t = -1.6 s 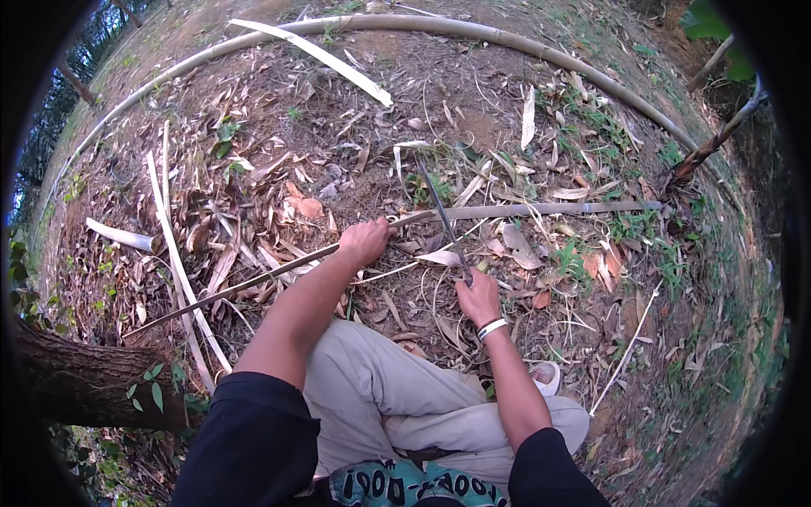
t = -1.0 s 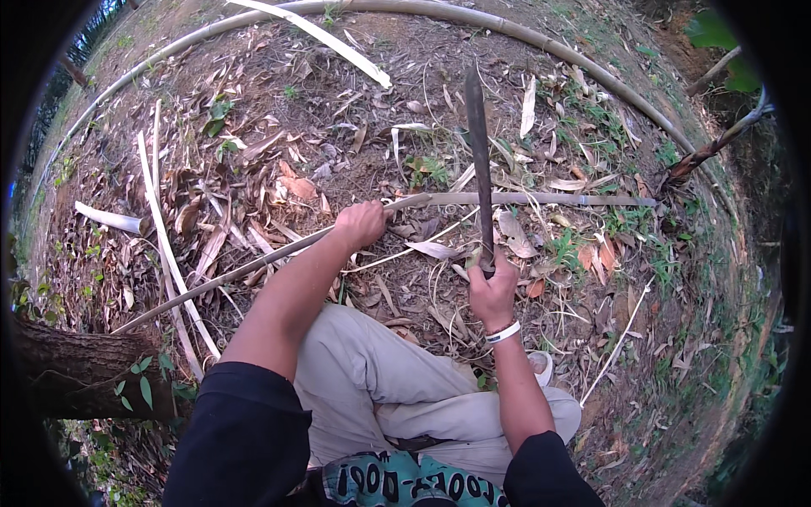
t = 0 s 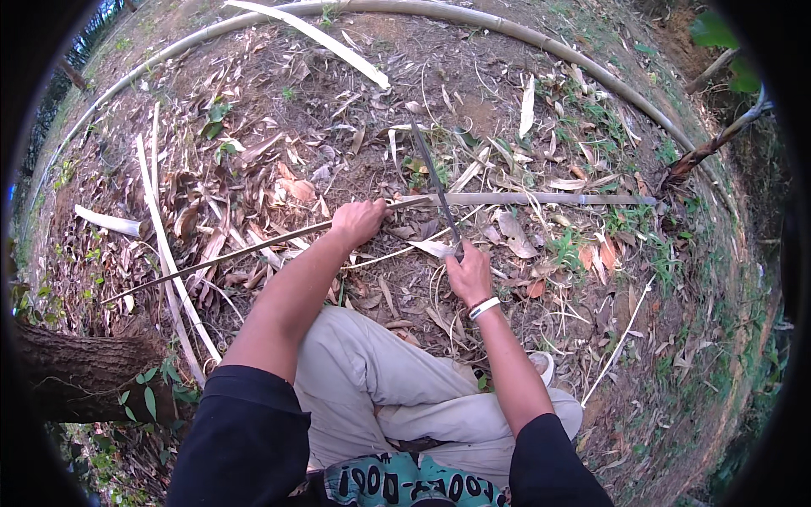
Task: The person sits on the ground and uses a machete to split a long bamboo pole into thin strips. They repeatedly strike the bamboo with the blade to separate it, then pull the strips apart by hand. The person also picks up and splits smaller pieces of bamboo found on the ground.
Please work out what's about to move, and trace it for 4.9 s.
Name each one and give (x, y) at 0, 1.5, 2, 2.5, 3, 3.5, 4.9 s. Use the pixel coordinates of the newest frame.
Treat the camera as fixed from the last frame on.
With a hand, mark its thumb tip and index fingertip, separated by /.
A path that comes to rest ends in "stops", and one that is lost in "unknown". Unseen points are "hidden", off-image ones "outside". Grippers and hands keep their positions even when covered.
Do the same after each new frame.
machete with dark blade: (441, 198) (493, 191) (498, 188) (491, 202) (470, 212) (569, 238) (651, 299)
long split bamboo strip: (258, 247) (266, 259) (261, 262) (267, 258) (268, 257) (255, 225) (511, 200)
left hand: (388, 210)/(373, 210) (395, 207)/(375, 219) (393, 211)/(372, 224) (395, 210)/(373, 224) (397, 209)/(375, 222) (425, 197)/(414, 197) (441, 187)/(449, 129)
right hand: (450, 255)/(458, 252) (486, 275)/(490, 275) (483, 267)/(487, 262) (487, 273)/(489, 268) (482, 282)/(485, 281) (543, 292)/(547, 294) (641, 303)/(634, 304)

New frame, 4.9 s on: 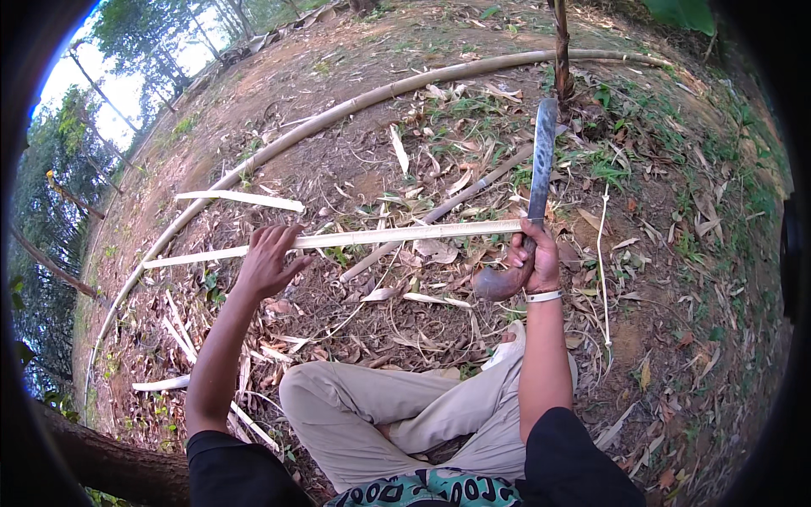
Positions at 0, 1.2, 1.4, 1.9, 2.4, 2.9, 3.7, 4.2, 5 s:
machete with dark blade: (536, 209) (364, 292) (363, 298) (364, 327) (491, 211) (356, 286) (416, 265) (486, 194) (521, 222)
long split bamboo strip: (336, 240) (380, 319) (379, 317) (358, 337) (301, 361) (366, 305) (323, 368) (302, 347) (432, 299)
left hand: (308, 258)/(298, 226) (382, 302)/(386, 305) (384, 309)/(388, 312) (348, 352)/(355, 356) (288, 406)/(297, 411) (368, 298)/(370, 313) (301, 410)/(304, 429) (289, 386)/(297, 403) (400, 342)/(407, 353)
right hand: (526, 220)/(524, 226) (399, 311)/(419, 305) (397, 314)/(427, 313) (400, 329)/(429, 313) (483, 225)/(494, 250) (393, 306)/(419, 304) (438, 280)/(467, 277) (480, 219)/(482, 248) (484, 228)/(485, 233)

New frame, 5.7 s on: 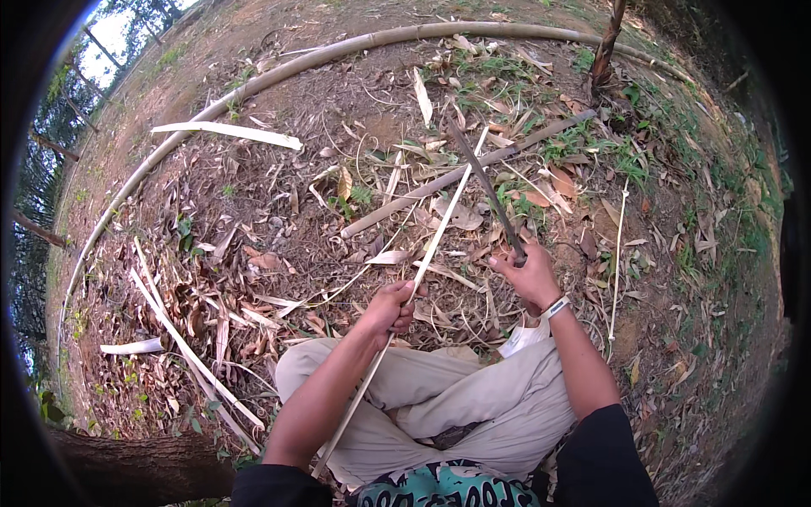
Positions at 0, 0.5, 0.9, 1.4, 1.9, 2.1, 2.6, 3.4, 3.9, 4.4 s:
machete with dark blade: (495, 205) (419, 251) (433, 245) (410, 265) (408, 270) (397, 279) (440, 215) (431, 243) (398, 260) (487, 200)
long split bamboo strip: (412, 294) (417, 293) (419, 289) (418, 288) (401, 285) (408, 292) (418, 278) (401, 246) (401, 246) (413, 262)
left hand: (412, 284)/(422, 293) (416, 292)/(417, 309) (419, 290)/(419, 308) (413, 296)/(412, 319) (392, 279)/(394, 306) (396, 284)/(399, 311) (399, 292)/(396, 319) (382, 284)/(385, 291) (381, 286)/(384, 298) (386, 298)/(380, 314)
right hand: (498, 253)/(511, 265) (469, 280)/(477, 276) (480, 271)/(487, 266) (475, 276)/(482, 272) (468, 282)/(478, 278) (462, 288)/(471, 283) (485, 261)/(492, 262) (474, 267)/(485, 264) (457, 273)/(468, 274) (503, 242)/(511, 248)

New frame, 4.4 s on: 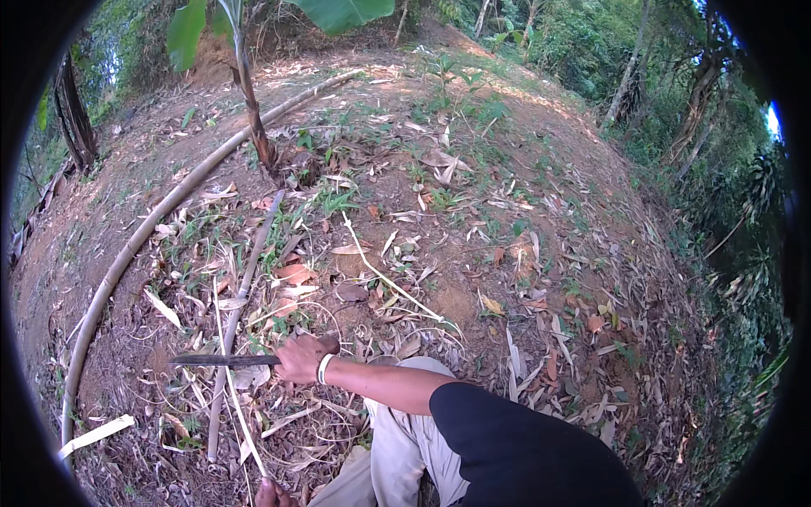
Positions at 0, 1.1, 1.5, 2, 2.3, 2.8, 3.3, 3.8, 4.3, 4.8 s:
machete with dark blade: (243, 360) (228, 373) (228, 365) (233, 358) (230, 317) (236, 443) (229, 443) (234, 445) (227, 433) (223, 413)
long split bamboo strip: (251, 446) (241, 450) (221, 448) (237, 472) (198, 482) (216, 423) (223, 440) (242, 455) (236, 462) (255, 483)
left hand: (266, 482)/(275, 495) outside outside outside (254, 498)/(258, 496) (227, 459)/(224, 452) (236, 459)/(241, 459) (247, 464)/(256, 461) (254, 487)/(264, 483) outside
right hand: (281, 373)/(291, 370) (277, 365)/(288, 365) (276, 356)/(284, 351) (277, 351)/(287, 349) (266, 345)/(276, 348) (264, 432)/(272, 424) (266, 418)/(274, 411) (270, 409)/(274, 402) (272, 414)/(274, 405) (272, 404)/(276, 397)

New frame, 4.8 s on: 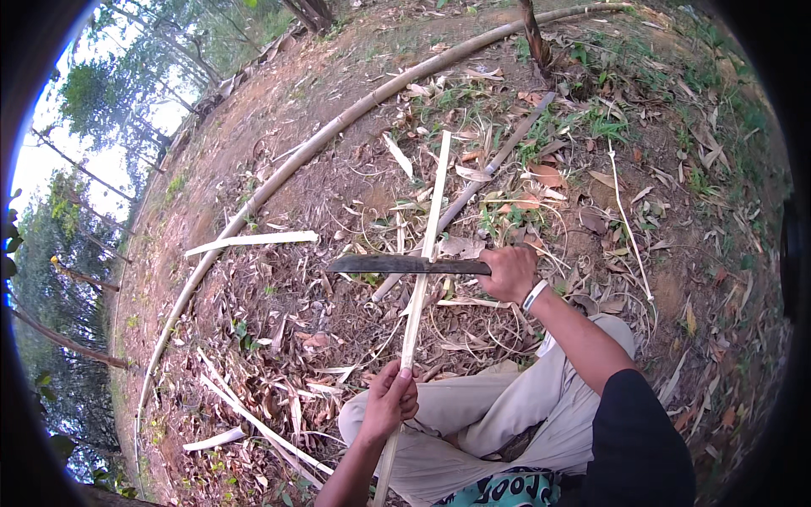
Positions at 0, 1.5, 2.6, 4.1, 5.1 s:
machete with dark blade: (424, 266) (446, 260) (436, 276) (445, 225) (466, 215)
long split bamboo strip: (411, 340) (396, 416) (395, 430) (430, 318) (391, 381)
left hand: (407, 369)/(415, 374) (381, 468)/(388, 476) (381, 483)/(386, 488) (433, 329)/(435, 343) (386, 454)/(388, 464)
right hand: (476, 282)/(484, 278) (482, 279)/(491, 274) (482, 281)/(491, 279) (482, 263)/(490, 261) (495, 247)/(502, 253)

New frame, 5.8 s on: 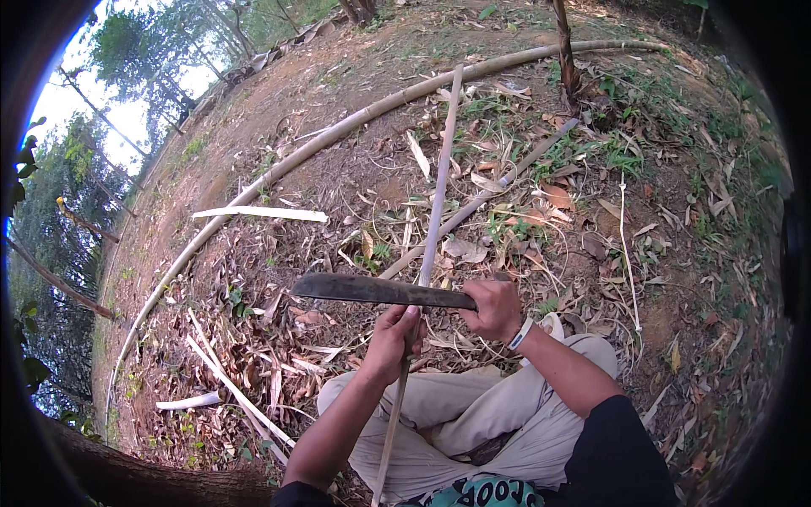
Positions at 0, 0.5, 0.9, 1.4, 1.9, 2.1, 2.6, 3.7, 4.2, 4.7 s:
machete with dark blade: (403, 294) (394, 317) (417, 271) (384, 309) (404, 290) (414, 280) (396, 318) (419, 287) (443, 251) (480, 203)
long split bamboo strip: (422, 285) (416, 297) (402, 316) (413, 291) (397, 304) (406, 315) (394, 331) (368, 401) (381, 423) (369, 367)
left hand: (414, 309)/(422, 313) (411, 310)/(418, 319) (394, 331)/(403, 339) (402, 322)/(411, 331) (393, 331)/(402, 342) (394, 336)/(405, 344) (375, 370)/(388, 376) (339, 478)/(337, 482) (340, 501)/(342, 505) (362, 382)/(385, 381)
right hand: (467, 305)/(475, 298) (464, 296)/(471, 293) (463, 295)/(472, 293) (456, 312)/(464, 304) (464, 308)/(470, 301) (463, 298)/(469, 291) (457, 306)/(468, 303) (477, 287)/(483, 282) (486, 280)/(496, 279) (504, 246)/(506, 273)

